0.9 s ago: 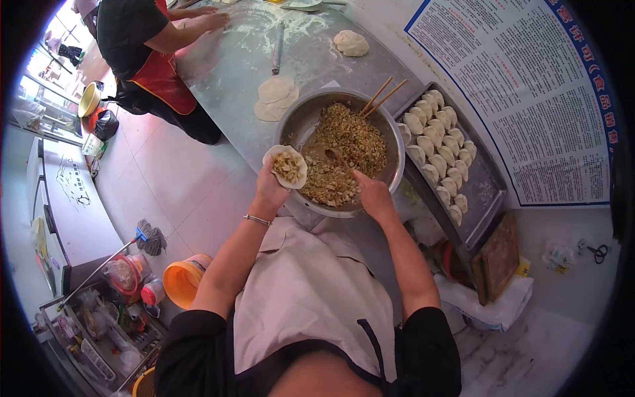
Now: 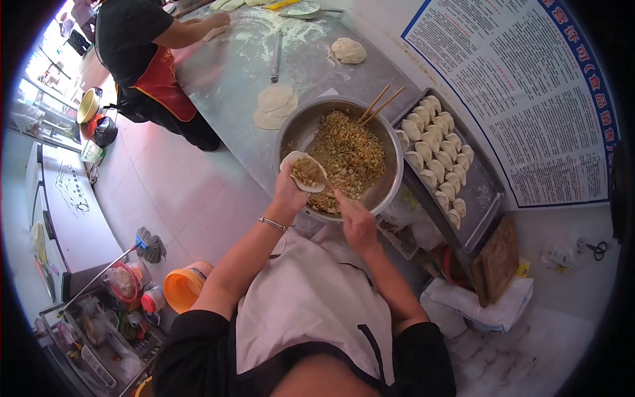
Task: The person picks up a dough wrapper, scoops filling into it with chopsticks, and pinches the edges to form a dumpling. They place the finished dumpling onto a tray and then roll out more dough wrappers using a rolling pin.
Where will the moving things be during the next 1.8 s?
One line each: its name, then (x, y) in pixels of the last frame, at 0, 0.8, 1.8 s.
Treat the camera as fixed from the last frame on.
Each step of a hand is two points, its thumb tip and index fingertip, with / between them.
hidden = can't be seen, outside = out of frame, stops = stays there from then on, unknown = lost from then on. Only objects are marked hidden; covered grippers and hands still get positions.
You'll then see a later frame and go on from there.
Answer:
dough wrapper with filling: (305, 172) (317, 175) (336, 171)
left hand: (287, 160)/(305, 154) (302, 159)/(322, 157) (341, 184)/(339, 160)
right hand: (345, 208)/(338, 191) (339, 201)/(334, 194) (350, 189)/(364, 167)

